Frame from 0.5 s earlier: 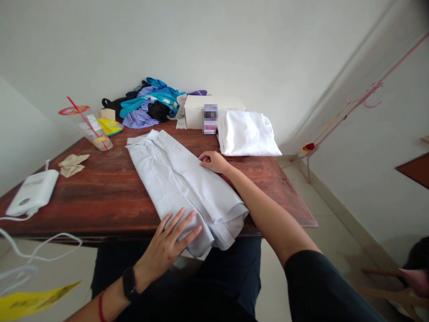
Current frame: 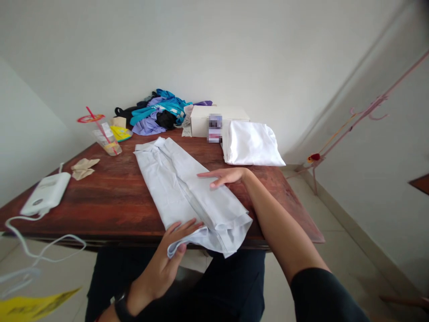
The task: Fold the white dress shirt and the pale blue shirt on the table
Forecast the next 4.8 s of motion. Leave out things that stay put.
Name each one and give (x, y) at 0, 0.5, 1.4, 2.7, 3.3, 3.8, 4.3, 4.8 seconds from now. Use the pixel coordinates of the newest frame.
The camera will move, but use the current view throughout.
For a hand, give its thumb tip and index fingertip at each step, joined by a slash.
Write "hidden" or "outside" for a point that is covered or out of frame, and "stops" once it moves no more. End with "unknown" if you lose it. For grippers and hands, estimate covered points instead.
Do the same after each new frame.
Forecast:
pale blue collared shirt: (189, 195) (180, 192) (173, 193) (175, 190) (176, 191) (179, 192) stops
left hand: (185, 244)/(196, 227) (164, 217)/(181, 208) (181, 235)/(193, 221) (153, 183)/(163, 182) (152, 198)/(138, 183) (162, 224)/(157, 206) (163, 210)/(156, 185) (199, 199)/(204, 181)
right hand: (210, 187)/(200, 176) (215, 176)/(202, 168) (213, 209)/(181, 201) (199, 164)/(202, 170) (206, 172)/(208, 176) (207, 182)/(206, 172) (209, 173)/(209, 166) (207, 174)/(206, 169)

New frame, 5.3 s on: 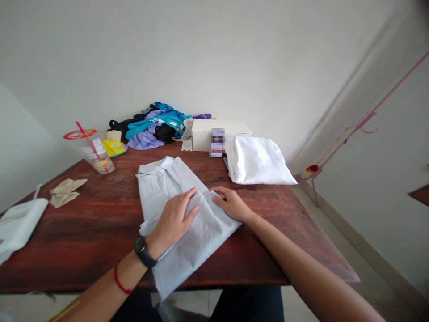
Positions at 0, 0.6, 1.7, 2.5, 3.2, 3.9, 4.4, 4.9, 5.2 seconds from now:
left hand: (197, 207)/(198, 189) (210, 234)/(217, 210) (208, 228)/(209, 201) (193, 197)/(191, 202) (195, 201)/(198, 197) (195, 205)/(199, 198) (197, 206)/(200, 195) (192, 200)/(198, 196) (191, 214)/(199, 206)
right hand: (212, 198)/(208, 192) (213, 201)/(208, 186) (205, 219)/(203, 195) (210, 207)/(202, 199) (203, 230)/(195, 204) (203, 225)/(196, 204) (202, 237)/(195, 202) (204, 243)/(194, 205) unknown

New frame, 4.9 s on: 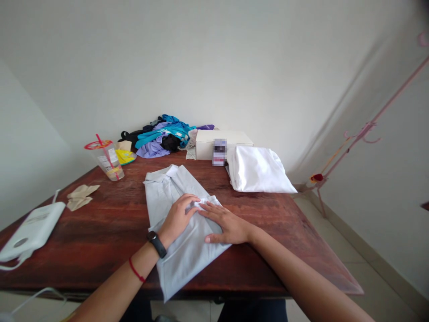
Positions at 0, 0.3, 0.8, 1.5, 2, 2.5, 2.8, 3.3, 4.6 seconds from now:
pale blue collared shirt: (185, 225) (183, 227) (182, 229) (190, 263) (182, 265) (180, 251) (178, 239) (183, 230) (181, 236)
left hand: (196, 206)/(201, 202) (195, 219)/(202, 212) (153, 281)/(176, 246) outside/(178, 321) outside/(173, 313) unknown

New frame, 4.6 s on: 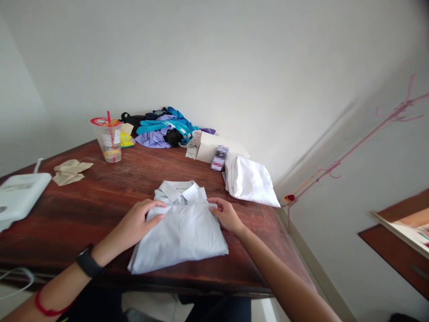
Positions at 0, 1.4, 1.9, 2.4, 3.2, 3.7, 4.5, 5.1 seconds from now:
pale blue collared shirt: (180, 229) (182, 233) (184, 233) (179, 259) (188, 228) (191, 226) (189, 226) (187, 226)
left hand: (166, 212)/(166, 206) (139, 232)/(167, 230) (145, 239)/(158, 223) unknown
right hand: (208, 207)/(207, 202) (221, 224)/(207, 215) (222, 230)/(211, 224) (226, 291)/(209, 243) (220, 223)/(214, 223) (221, 216)/(228, 229) (194, 222)/(197, 203) (193, 223)/(196, 204)

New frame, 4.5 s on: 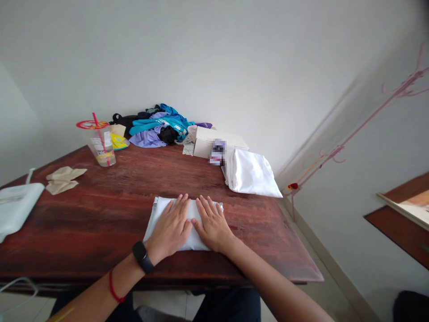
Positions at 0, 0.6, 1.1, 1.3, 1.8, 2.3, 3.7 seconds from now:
pale blue collared shirt: (188, 224) (187, 224) (187, 222) (187, 223) (187, 222) (188, 229) (252, 159)
left hand: (187, 219)/(193, 201) (184, 216)/(186, 198) (185, 208)/(189, 194) (186, 209)/(188, 195) (186, 207)/(189, 194) (189, 211)/(186, 202) (191, 171)/(191, 167)
right hand: (193, 220)/(196, 200) (192, 221)/(195, 202) (190, 216)/(189, 198) (190, 215)/(190, 199) (189, 214)/(189, 198) (193, 219)/(193, 205) (266, 163)/(256, 159)

